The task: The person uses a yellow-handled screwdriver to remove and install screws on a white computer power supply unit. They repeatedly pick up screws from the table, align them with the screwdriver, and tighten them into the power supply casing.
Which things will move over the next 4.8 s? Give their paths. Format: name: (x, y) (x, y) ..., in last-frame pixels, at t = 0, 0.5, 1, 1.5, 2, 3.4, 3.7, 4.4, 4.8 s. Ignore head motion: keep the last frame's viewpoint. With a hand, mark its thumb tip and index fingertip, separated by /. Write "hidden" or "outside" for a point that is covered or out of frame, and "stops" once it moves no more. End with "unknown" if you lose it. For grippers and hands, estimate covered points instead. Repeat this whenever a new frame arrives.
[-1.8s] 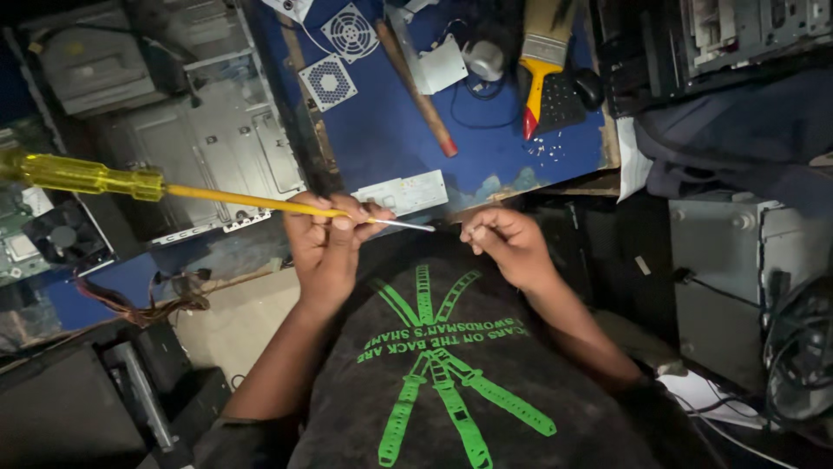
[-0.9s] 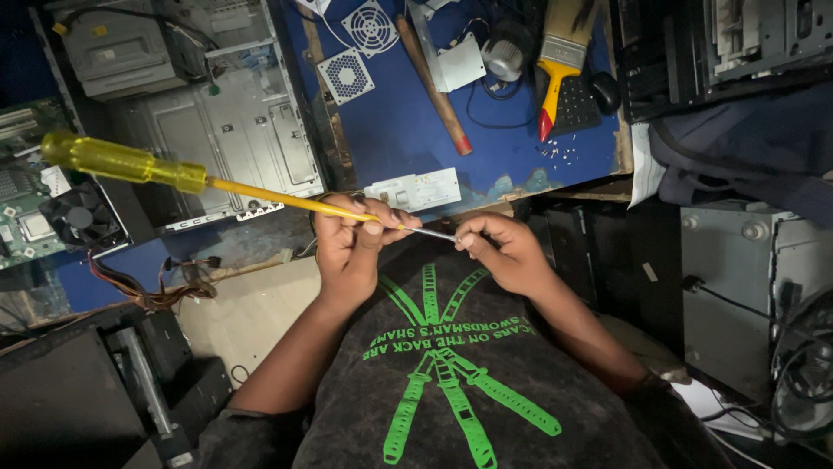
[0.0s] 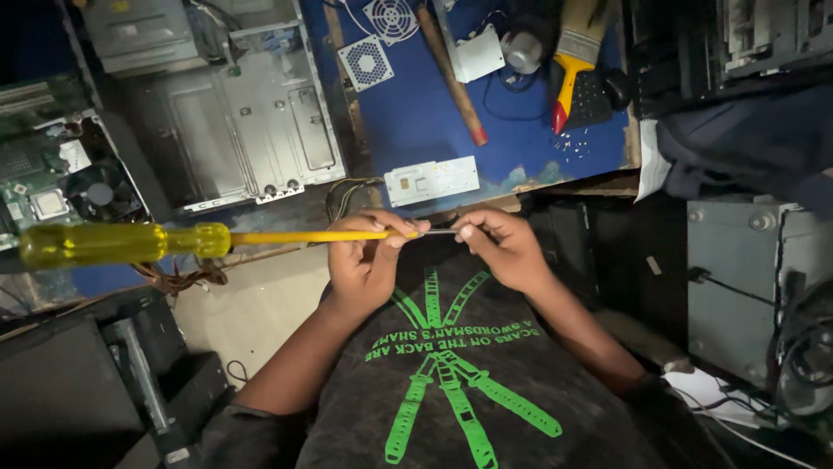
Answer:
yellow-handled screwdriver: (237, 238) (244, 225) (501, 130) (493, 131) (490, 132) (504, 152) (512, 150) (520, 169) (533, 154)
left hand: (398, 237)/(380, 227) (393, 236)/(381, 226) (470, 184)/(476, 162) (465, 170)/(473, 142) (464, 170)/(467, 151) (468, 174)/(479, 160) (480, 181)/(487, 157) (487, 183)/(498, 169) (428, 202)/(427, 147)
right hand: (465, 230)/(456, 230) (477, 210)/(469, 200) (495, 164)/(528, 85) (496, 147)/(499, 103) (496, 143)/(497, 103) (488, 164)/(512, 123) (490, 161)/(512, 122) (500, 186)/(518, 141) (498, 153)/(506, 169)

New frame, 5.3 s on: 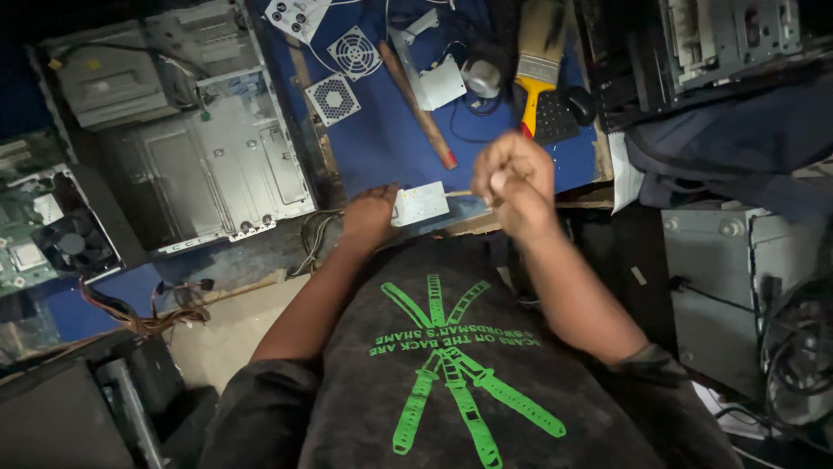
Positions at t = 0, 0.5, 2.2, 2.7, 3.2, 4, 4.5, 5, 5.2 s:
yellow-handled screwdriver: (469, 193) (461, 186) (460, 190) (468, 191) (496, 216) (351, 286) (384, 286) (362, 281) (351, 283)
right hand: (501, 171)/(495, 177) (492, 168)/(515, 192) (496, 169)/(516, 188) (501, 179)/(519, 196) (466, 210)/(471, 224) (570, 136)/(566, 124) (587, 130)/(588, 116) (577, 123)/(580, 117) (577, 123)/(579, 115)

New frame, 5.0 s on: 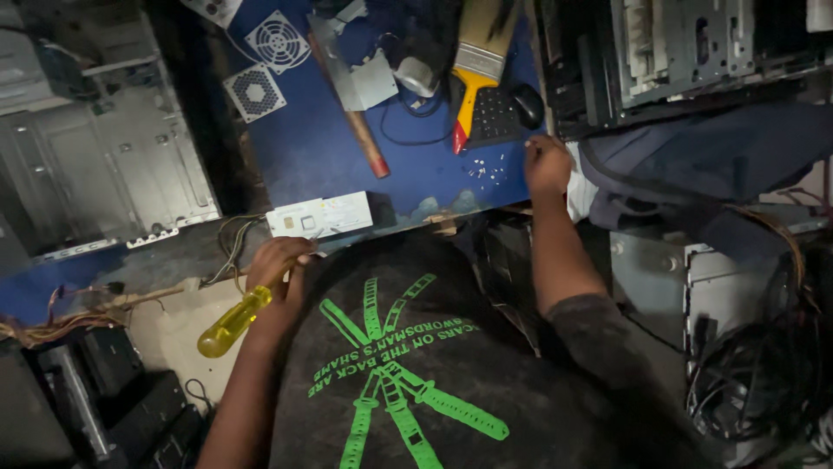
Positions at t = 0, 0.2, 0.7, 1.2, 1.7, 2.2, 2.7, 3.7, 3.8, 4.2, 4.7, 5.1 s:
yellow-handled screwdriver: (258, 300) (247, 300) (227, 313) (123, 300) (91, 308) (91, 302) (78, 305) (69, 372) (75, 373) (81, 369) (259, 265) (266, 262)
small screw: hidden hidden hidden (374, 238) (357, 276) (353, 275) (350, 266) (347, 243) (348, 238) (340, 238) hidden hidden
left hand: (304, 255)/(308, 251) (297, 264)/(303, 256) (287, 269)/(291, 259) (229, 274)/(237, 263) (179, 303)/(197, 289) (179, 296)/(198, 284) (179, 295)/(194, 283) (217, 303)/(218, 303) (221, 304)/(220, 304) (220, 295)/(219, 295) (275, 244)/(274, 229) (302, 252)/(274, 191)
right hand: (524, 128)/(527, 122) (523, 128)/(526, 120) (522, 119)/(521, 122) (380, 222)/(380, 226) (375, 272)/(371, 280) (359, 264)/(357, 276) (357, 257)/(355, 269) (357, 232)/(350, 244) (359, 228)/(348, 242) (361, 212)/(340, 225) (215, 300)/(154, 239) (259, 271)/(242, 241)

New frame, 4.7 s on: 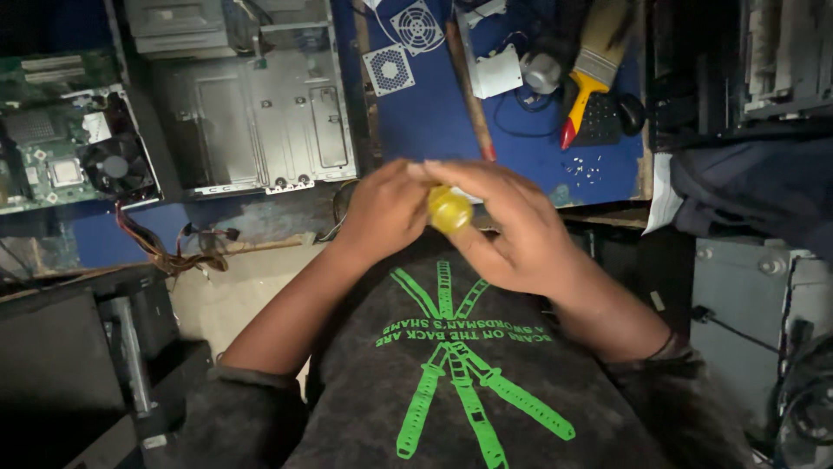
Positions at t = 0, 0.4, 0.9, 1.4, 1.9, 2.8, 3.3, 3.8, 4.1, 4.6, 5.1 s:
yellow-handled screwdriver: (449, 210) (476, 202) (481, 196) (469, 190) (458, 185) (455, 178) (455, 204) (429, 198) (445, 198) (441, 208) (432, 223)
white power supply unit: (434, 192) (430, 191) (441, 190) (439, 191) (434, 191) (435, 192) (425, 192) (420, 192) (412, 194) (412, 190) (433, 184)
left hand: (430, 202)/(435, 187) (428, 219)/(414, 159) (423, 211)/(409, 155) (420, 213)/(407, 170) stops
right hand: (443, 226)/(434, 157) (460, 211)/(463, 179) (479, 208)/(490, 177) (469, 198)/(475, 172) (455, 194)/(463, 167) (452, 186)/(458, 160) (416, 187)/(446, 195) (414, 212)/(411, 179) (402, 201)/(410, 170) (405, 205)/(426, 187) (410, 227)/(434, 221)

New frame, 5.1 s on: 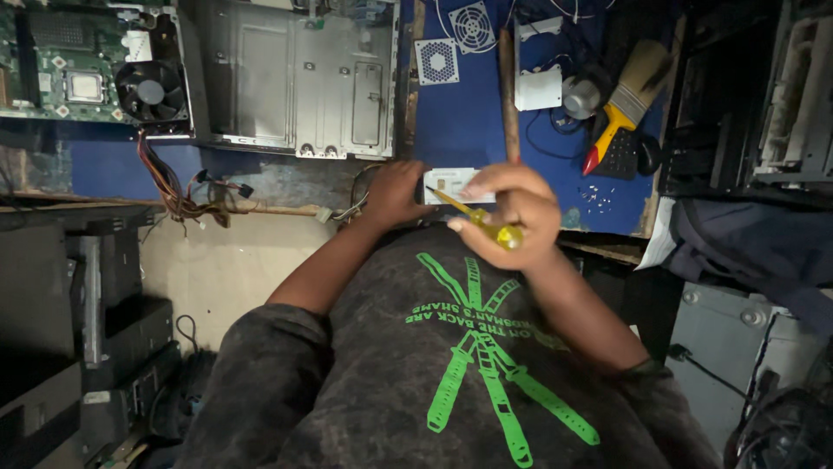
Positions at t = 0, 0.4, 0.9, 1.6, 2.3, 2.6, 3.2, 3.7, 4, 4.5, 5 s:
yellow-handled screwdriver: (482, 219) (487, 182) (502, 200) (452, 198) (479, 194) (481, 202) (454, 188) (460, 191) (469, 193) (478, 202) (464, 185)
right hand: (456, 220)/(486, 218) (505, 176)/(506, 127) (468, 202)/(462, 181) (476, 231)/(481, 247) (517, 172)/(500, 189) (476, 223)/(440, 161) (505, 181)/(509, 219) (514, 180)/(506, 221) (542, 176)/(510, 211) (489, 196)/(484, 185) (501, 163)/(510, 201)

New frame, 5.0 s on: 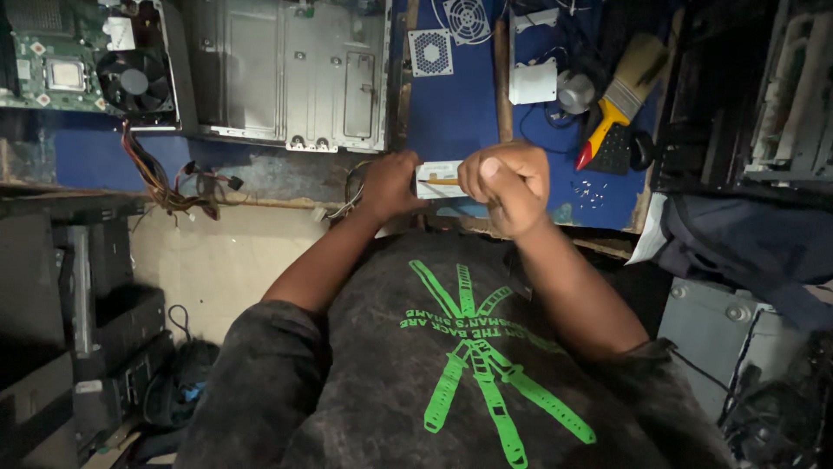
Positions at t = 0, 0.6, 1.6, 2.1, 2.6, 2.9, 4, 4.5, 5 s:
yellow-handled screwdriver: (454, 182) (504, 191) (513, 216) (516, 224) (477, 201) (375, 181) (367, 147) (432, 133) (442, 146)
white power supply unit: (444, 180) (462, 178) (467, 205) (469, 180) stops
white honeycomb fan grille: (431, 52) (431, 52) (431, 52) (431, 52) (431, 52) (431, 52) (448, 135) (449, 198) (443, 189)
left hand: (436, 201)/(426, 161) (443, 204)/(434, 150) (423, 218)/(428, 187) (450, 218)/(445, 182) (439, 226)/(434, 220) (378, 213)/(375, 214) (381, 188)/(374, 194) (446, 192)/(431, 178) (444, 176)/(437, 168)
right hand: (491, 162)/(500, 199) (575, 169)/(565, 205) (471, 228)/(492, 164) (488, 222)/(488, 200) (548, 145)/(510, 139) (436, 96)/(449, 74) (442, 137)/(453, 124) (456, 209)/(477, 159) (450, 176)/(457, 167)

